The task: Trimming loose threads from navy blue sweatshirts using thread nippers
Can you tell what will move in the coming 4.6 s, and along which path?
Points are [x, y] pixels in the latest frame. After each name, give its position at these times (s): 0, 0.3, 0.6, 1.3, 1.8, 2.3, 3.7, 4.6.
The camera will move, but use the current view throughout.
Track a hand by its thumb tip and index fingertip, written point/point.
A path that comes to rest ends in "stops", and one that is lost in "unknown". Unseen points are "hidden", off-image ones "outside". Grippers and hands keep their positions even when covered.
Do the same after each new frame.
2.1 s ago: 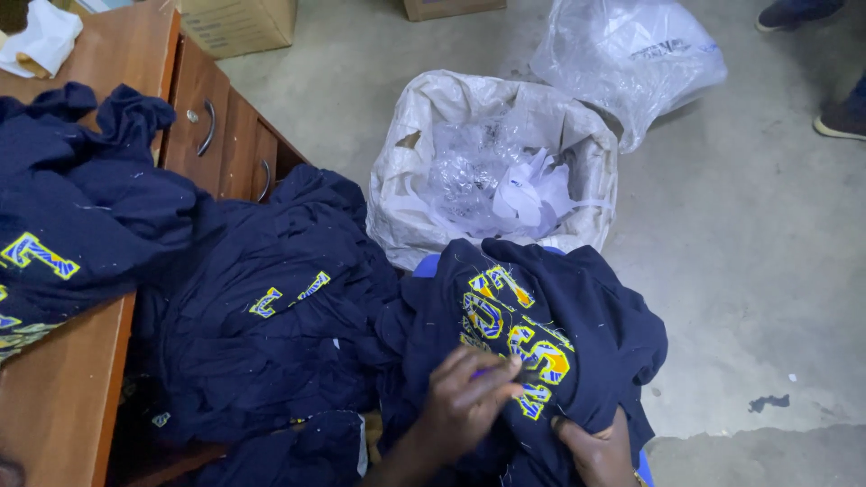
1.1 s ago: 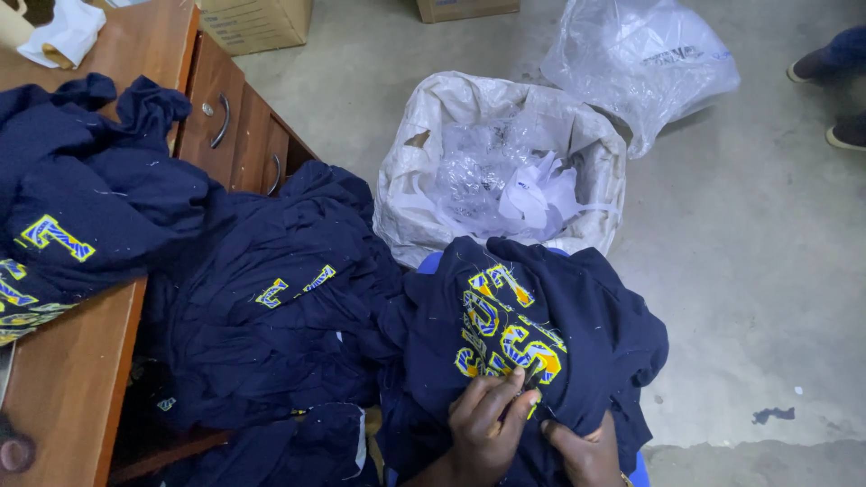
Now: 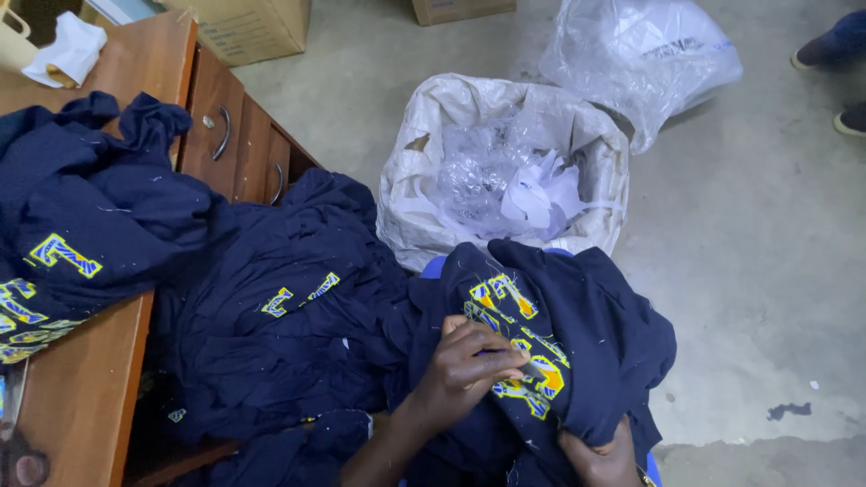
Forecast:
navy sweatshirt with yellow lettering: [540, 349] [537, 344] [547, 348] [549, 350] [586, 370] [538, 340] [533, 347] [533, 350]
purple thread nippers: [522, 368] [535, 383] [522, 360] [531, 362] [534, 361] [536, 360] [508, 370] [507, 371]
left hand: [523, 372]/[527, 360] [557, 390]/[553, 368] [530, 366]/[529, 346] [543, 370]/[542, 347] [521, 449]/[528, 415] [539, 360]/[541, 340] [524, 372]/[506, 354] [516, 377]/[507, 355]
right hand: [558, 425]/[568, 386] [589, 372]/[560, 352] [576, 372]/[574, 347] [592, 359]/[571, 332] [667, 414]/[620, 297] [611, 305]/[567, 294] [618, 365]/[567, 353] [613, 389]/[586, 356]

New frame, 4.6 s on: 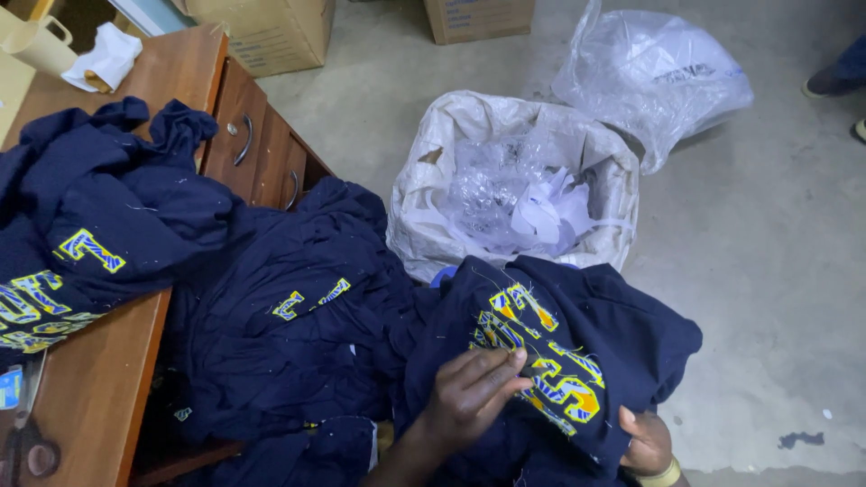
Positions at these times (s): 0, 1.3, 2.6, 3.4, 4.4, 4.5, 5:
navy sweatshirt with yellow lettering: [544, 358] [545, 355] [564, 364] [550, 378] stops
purple thread nippers: [522, 372] [525, 379] hidden [421, 375] [505, 370] [507, 370] [523, 381]
left hand: [530, 378]/[523, 355] [535, 387]/[523, 364] [555, 390]/[552, 369] [467, 380]/[459, 361] [522, 380]/[547, 351] [529, 383]/[549, 357] [530, 386]/[539, 365]
right hand: [623, 400]/[597, 367] [626, 368]/[574, 363] [605, 370]/[611, 342] [687, 308]/[669, 306] [602, 337]/[578, 315] [607, 336]/[582, 316] [610, 334]/[577, 320]

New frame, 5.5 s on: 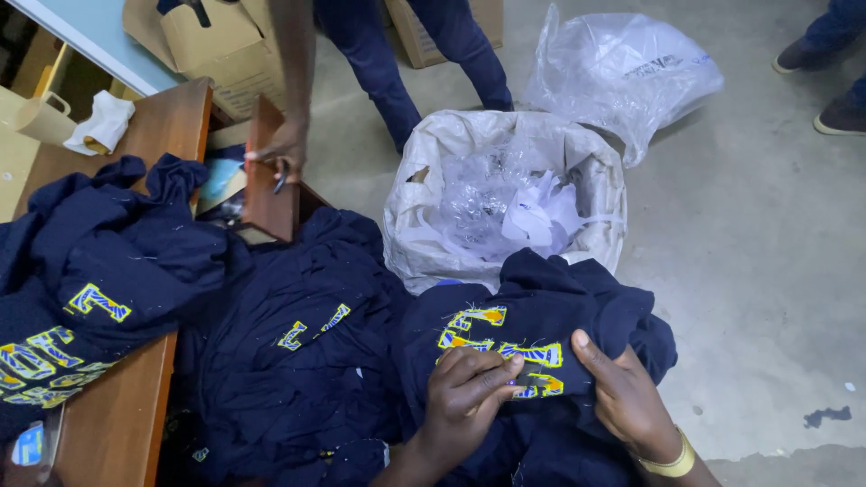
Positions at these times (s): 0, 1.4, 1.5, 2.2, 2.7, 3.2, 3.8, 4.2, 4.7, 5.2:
purple thread nippers: [514, 376] [519, 377] [518, 375] [515, 382] [519, 381] [510, 380] [496, 375] [493, 372] [499, 372] [476, 383]
left hand: [520, 381]/[520, 360] [517, 377]/[518, 362] [517, 379]/[517, 361] [519, 387]/[515, 371] [516, 380]/[518, 370] [517, 383]/[506, 365] [501, 381]/[499, 357] [497, 377]/[494, 359] [503, 375]/[501, 359] [486, 387]/[475, 367]
right hand: [577, 329]/[547, 324] [564, 350]/[547, 325] [563, 352]/[546, 335] [563, 349]/[546, 329] [561, 353]/[546, 324] [571, 356]/[555, 328] [577, 359]/[550, 329] [580, 372]/[562, 341] [589, 397]/[577, 364] [598, 373]/[562, 353]

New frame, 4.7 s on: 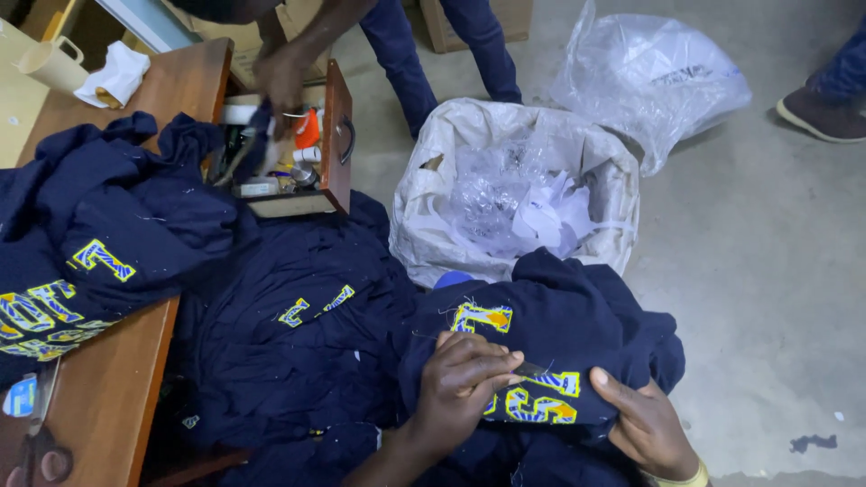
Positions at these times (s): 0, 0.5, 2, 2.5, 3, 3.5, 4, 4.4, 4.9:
purple thread nippers: [517, 372] [493, 381] [492, 387] [505, 394] [517, 383] [498, 395] [522, 389] [510, 370] [512, 372]
left hand: [519, 376]/[521, 359] [503, 386]/[494, 365] [512, 385]/[498, 365] [525, 391]/[511, 372] [518, 384]/[511, 371] [511, 392]/[499, 370] [524, 393]/[514, 379] [502, 375]/[510, 361] [508, 373]/[513, 363]
right hand: [600, 405]/[593, 370] [614, 381]/[576, 357] unknown

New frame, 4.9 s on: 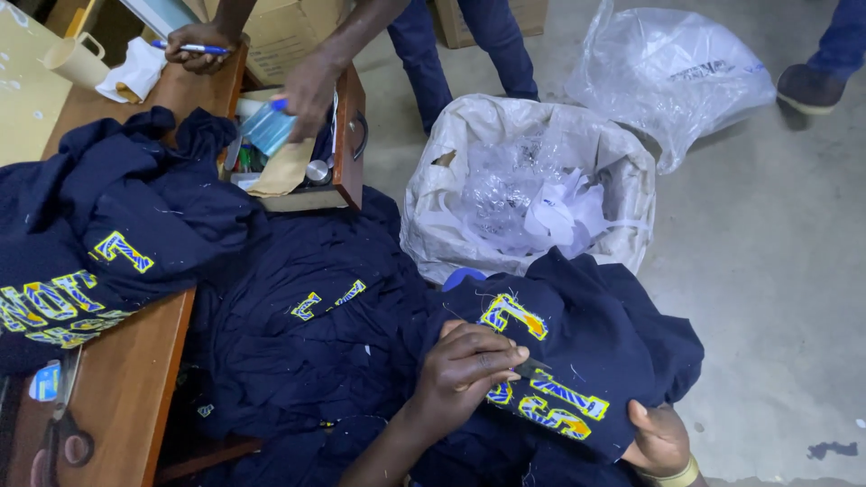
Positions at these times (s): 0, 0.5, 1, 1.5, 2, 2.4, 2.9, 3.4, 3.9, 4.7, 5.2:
navy sweatshirt with yellow lettering: [551, 375] [542, 361] [551, 357] [558, 364] [550, 359] [553, 361] [568, 363] [551, 351] [552, 355] [560, 348] [562, 349]
purple thread nippers: [524, 368] [517, 352] [511, 373] [530, 400] [529, 393] [527, 390] [512, 363] [502, 373] [515, 395] [522, 401] [529, 395]
left hand: [519, 369]/[525, 359] [518, 351]/[518, 331] [518, 374]/[516, 352] [551, 393]/[536, 367] [546, 393]/[531, 375] [540, 388]/[527, 376] [522, 369]/[513, 354] [515, 376]/[512, 358] [533, 396]/[526, 375] [535, 401]/[520, 383] [532, 400]/[526, 389]
right hand: [632, 399]/[598, 364] [541, 396]/[544, 352] [609, 397]/[603, 370] [578, 410]/[582, 368] [584, 408]/[567, 370] [586, 419]/[571, 385] [579, 465]/[548, 429] [604, 349]/[575, 342] [574, 377]/[564, 357] [584, 423]/[593, 385] [592, 405]/[585, 379]

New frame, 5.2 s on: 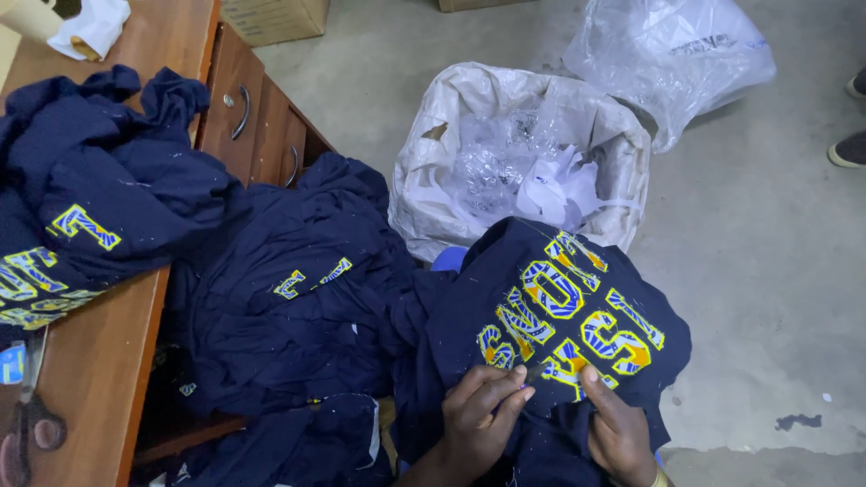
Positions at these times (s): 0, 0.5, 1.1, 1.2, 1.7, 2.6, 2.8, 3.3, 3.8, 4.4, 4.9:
purple thread nippers: [524, 383] [514, 387] [523, 378] [510, 388] [534, 363] [518, 391] [523, 394] [508, 388] [528, 369] [502, 377] [516, 389]
left hand: [527, 388]/[521, 377] [526, 389]/[513, 376] [527, 384]/[520, 376] [528, 388]/[519, 370] [526, 372]/[538, 360] [535, 400]/[521, 377] [537, 398]/[525, 378] [527, 391]/[520, 372] [534, 374]/[527, 356] [530, 381]/[522, 356] [537, 390]/[528, 367]
right hand: [584, 389]/[578, 363] [582, 391]/[583, 360] [586, 404]/[587, 372] [585, 404]/[581, 373] [579, 404]/[575, 368] [580, 363]/[587, 333] [580, 368]/[589, 339] [583, 391]/[576, 366] [591, 401]/[576, 377] [592, 399]/[586, 372] [590, 393]/[580, 369]

